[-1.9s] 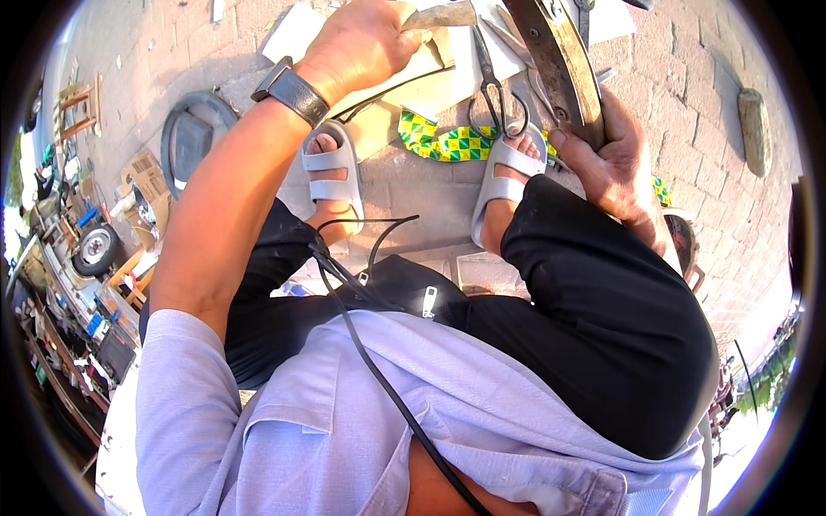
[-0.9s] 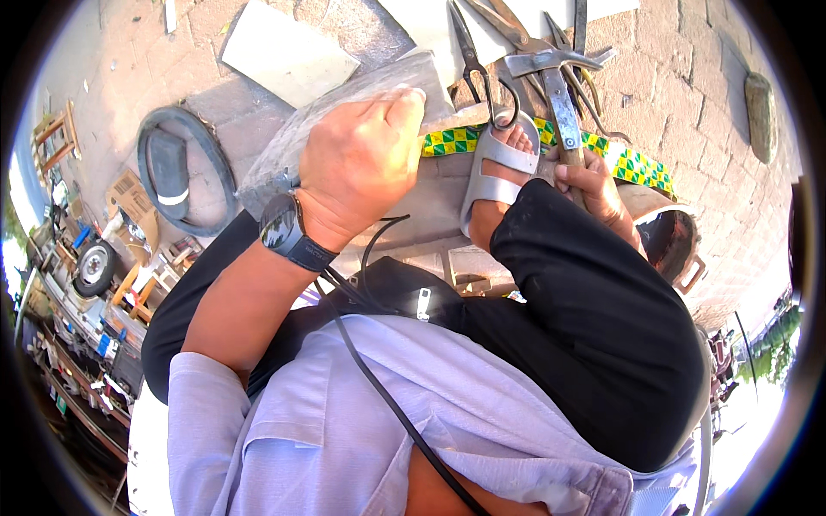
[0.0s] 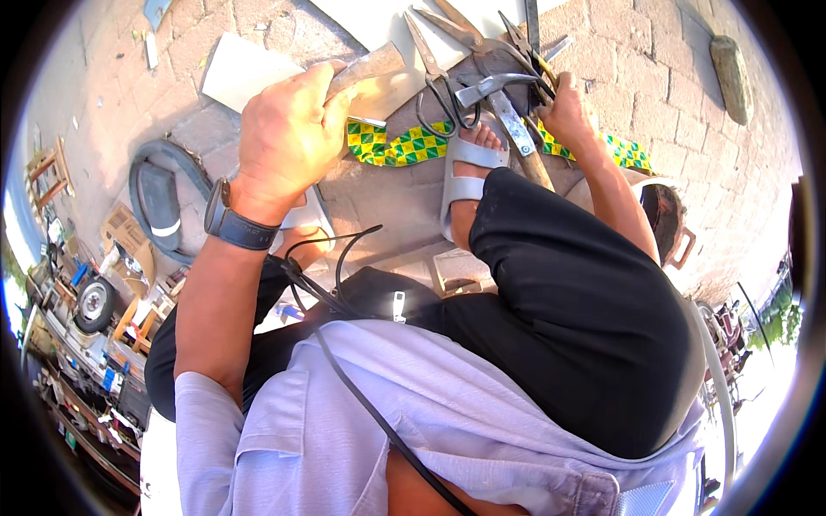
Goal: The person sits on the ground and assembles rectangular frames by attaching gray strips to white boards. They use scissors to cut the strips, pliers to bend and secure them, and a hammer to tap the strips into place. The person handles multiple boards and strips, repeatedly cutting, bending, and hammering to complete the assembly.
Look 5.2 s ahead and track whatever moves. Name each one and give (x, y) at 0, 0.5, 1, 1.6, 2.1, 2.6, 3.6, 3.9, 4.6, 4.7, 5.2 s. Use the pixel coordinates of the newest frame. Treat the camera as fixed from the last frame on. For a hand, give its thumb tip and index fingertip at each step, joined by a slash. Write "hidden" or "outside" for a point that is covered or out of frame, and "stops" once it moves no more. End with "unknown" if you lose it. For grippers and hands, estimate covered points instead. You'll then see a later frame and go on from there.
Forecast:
board edged with gray strips: (355, 93) (320, 119) (325, 141) (313, 133) (261, 62) (216, 50) hidden hidden hidden hidden hidden
large metal shears with curved handles: (484, 45) (484, 45) (477, 49) (572, 28) outside hidden hidden outside hidden hidden hidden
left hand: (351, 93)/(343, 70) (365, 101)/(355, 74) (395, 146)/(395, 103) (375, 123)/(367, 86) (269, 9)/(254, 14) (152, 49)/(174, 26) unknown
right hand: (544, 107)/(561, 83) (500, 91)/(506, 74) (549, 103)/(559, 92) (609, 70)/(606, 69) (476, 104)/(434, 81) (620, 129)/(562, 54) unknown

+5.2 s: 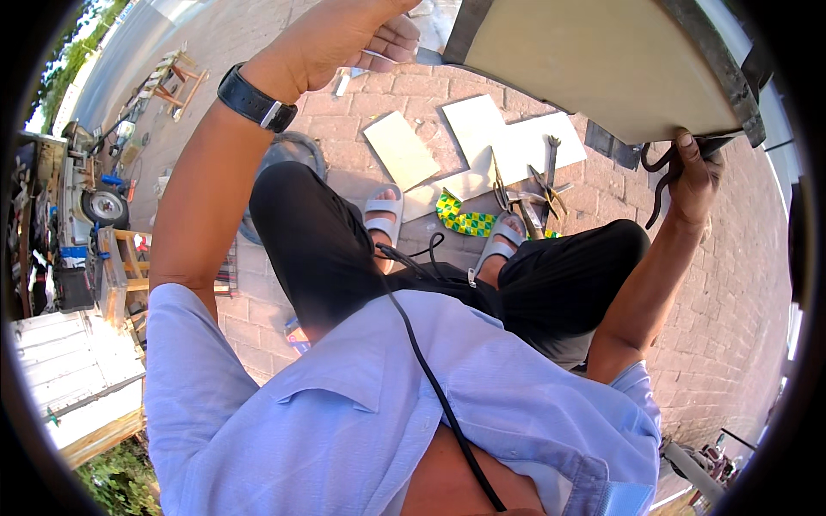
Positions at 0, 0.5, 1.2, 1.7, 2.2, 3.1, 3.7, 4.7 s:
board edged with gray strips: (600, 58) (546, 109) (429, 99) (411, 139) (443, 153) (451, 153) (445, 154) (441, 153)
large metal shears with curved handles: (678, 148) (698, 56) (591, 92) (516, 129) (529, 160) (529, 158) (520, 156) (516, 153)
left hand: outside/(419, 40) (438, 89)/(468, 115) (403, 86)/(402, 77) (404, 118)/(408, 108) (438, 139)/(438, 138) (459, 132)/(453, 134) (462, 129)/(456, 128) (454, 129)/(449, 126)
right hand: (684, 130)/(684, 114) (647, 132)/(651, 111) (594, 168)/(589, 147) (542, 196)/(531, 177) (561, 217)/(548, 202) (555, 203)/(549, 188) (532, 202)/(526, 188) (523, 193)/(542, 171)

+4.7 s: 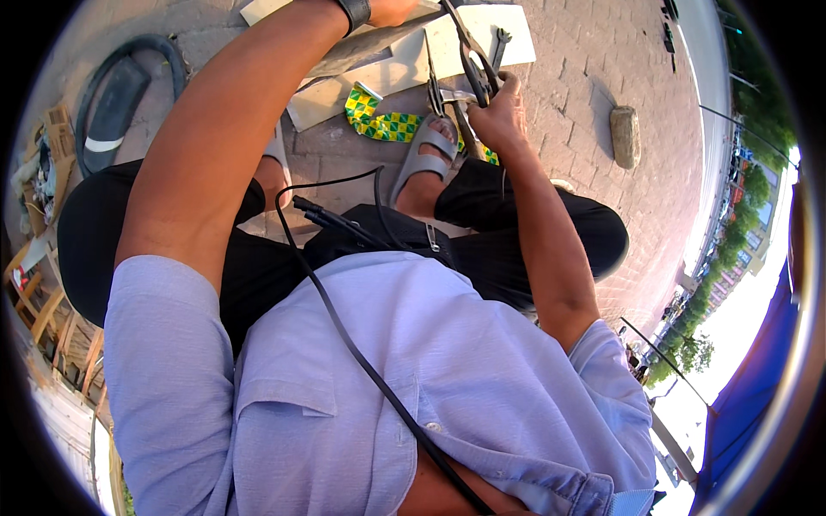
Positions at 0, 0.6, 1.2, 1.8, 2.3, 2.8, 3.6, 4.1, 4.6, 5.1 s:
large metal shears with curved handles: (470, 49) (469, 46) (468, 47) (471, 51) (492, 56) (488, 54) (486, 59) (485, 59) (489, 62) (492, 59)
left hand: (397, 11)/(387, 5) (395, 7)/(378, 4) (386, 3)/(372, 3) (371, 12)/(361, 10) (382, 15)/(376, 15) (376, 16)/(372, 16) (375, 20)/(370, 17) (373, 23)/(368, 23) (373, 26)/(370, 23) (382, 22)/(379, 23)
right hand: (474, 103)/(500, 78) (469, 103)/(494, 87) (475, 109)/(495, 90) (496, 112)/(491, 99) (530, 109)/(523, 92) (514, 110)/(525, 102) (524, 118)/(526, 105) (523, 109)/(523, 104) (531, 120)/(524, 119) (535, 111)/(535, 106)

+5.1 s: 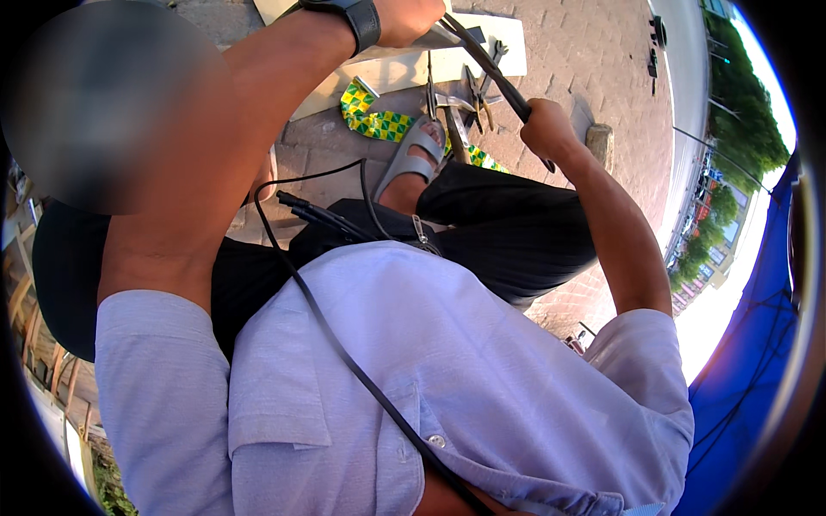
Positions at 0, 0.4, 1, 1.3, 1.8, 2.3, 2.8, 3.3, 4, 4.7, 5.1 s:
board edged with gray strips: (394, 49) (393, 47) (393, 53) (390, 54) (387, 56) (383, 56) (389, 55) (390, 54) (318, 30) (307, 32) (305, 34)
large metal shears with curved handles: (493, 71) (491, 65) (482, 69) (479, 70) (478, 73) (474, 72) (480, 76) (482, 78) (483, 84) (479, 92) (475, 95)
left hand: (406, 22)/(401, 22) (406, 21)/(401, 21) (407, 31)/(402, 29) (407, 33)/(402, 31) (406, 35)/(404, 33) (393, 34)/(391, 31) (393, 33)/(386, 34) (406, 40)/(398, 42) (439, 51)/(430, 50) (436, 53)/(424, 55) (438, 58)/(422, 57)
right hand: (528, 125)/(528, 120) (532, 120)/(529, 115) (520, 126)/(516, 125) (511, 125)/(505, 121) (497, 133)/(498, 122) (495, 134)/(496, 120) (512, 120)/(510, 119) (518, 122)/(515, 122) (510, 124)/(512, 122) (509, 136)/(502, 135) (495, 146)/(485, 135)

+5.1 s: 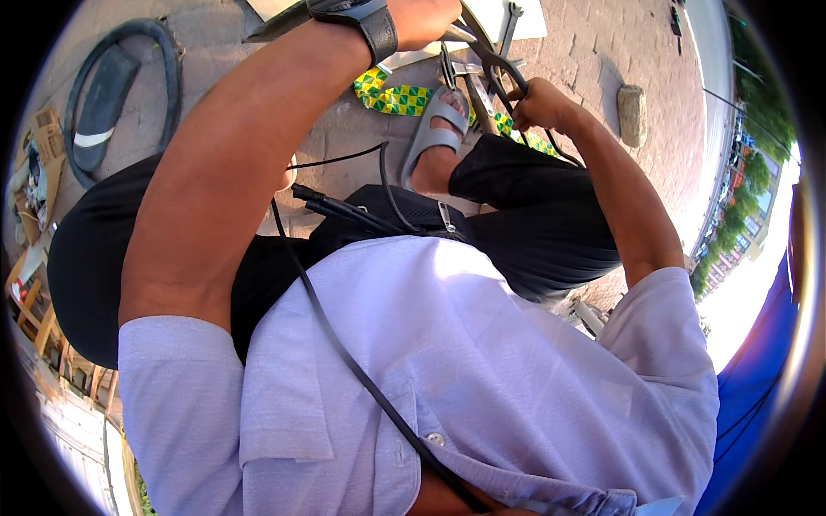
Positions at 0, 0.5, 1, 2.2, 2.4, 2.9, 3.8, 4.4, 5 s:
board edged with gray strips: (294, 19) (389, 26) (234, 28) outside outside (316, 26) (309, 16) (315, 7) (325, 2)
large metal shears with curved handles: (493, 59) (487, 45) outside outside outside outside stops
left hand: (442, 23)/(424, 23) outside outside outside outside (282, 49)/(298, 16) (350, 50)/(360, 24) (352, 34)/(361, 16) (353, 35)/(364, 15)
right hand: (520, 112)/(510, 101) (500, 87)/(497, 88) (404, 25)/(403, 25) (429, 10)/(430, 21) (495, 8)/(501, 14) outside outside outside outside

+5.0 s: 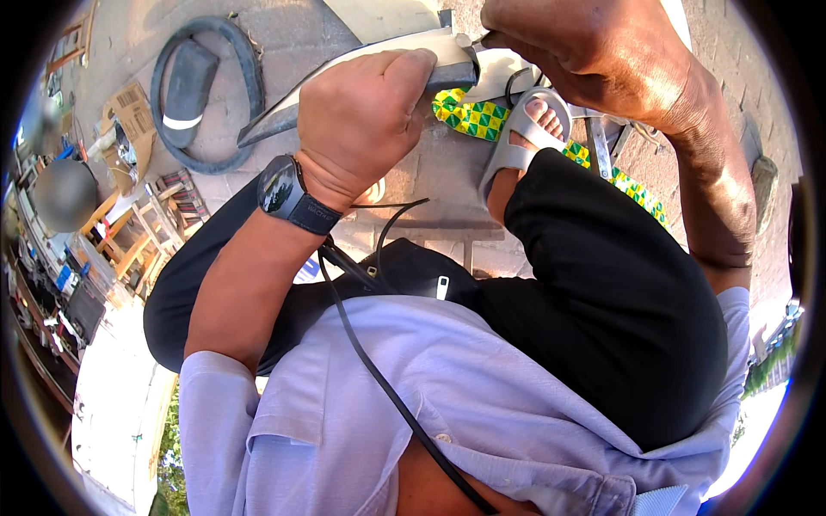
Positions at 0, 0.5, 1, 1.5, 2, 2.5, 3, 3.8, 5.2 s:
claw hammer with wooden handle: (599, 144) (599, 144) hidden hidden hidden hidden hidden (595, 139) (587, 58)
board edged with gray strips: (361, 62) (371, 66) (368, 58) (369, 64) (366, 57) (366, 48) (362, 52) (440, 35) (401, 41)
left hand: (421, 90)/(431, 66) (421, 99)/(435, 71) (417, 90)/(434, 71) (429, 98)/(432, 87) (425, 85)/(439, 53) (425, 76)/(430, 48) (435, 81)/(436, 55) (431, 37)/(416, 17) (439, 39)/(415, 21)
right hand: (509, 43)/(527, 23) (579, 26)/(580, 30) (486, 104)/(481, 60) (486, 111)/(484, 88) (492, 95)/(492, 57) (478, 79)/(479, 46) (481, 82)/(479, 54) (595, 141)/(607, 148) (575, 108)/(582, 62)

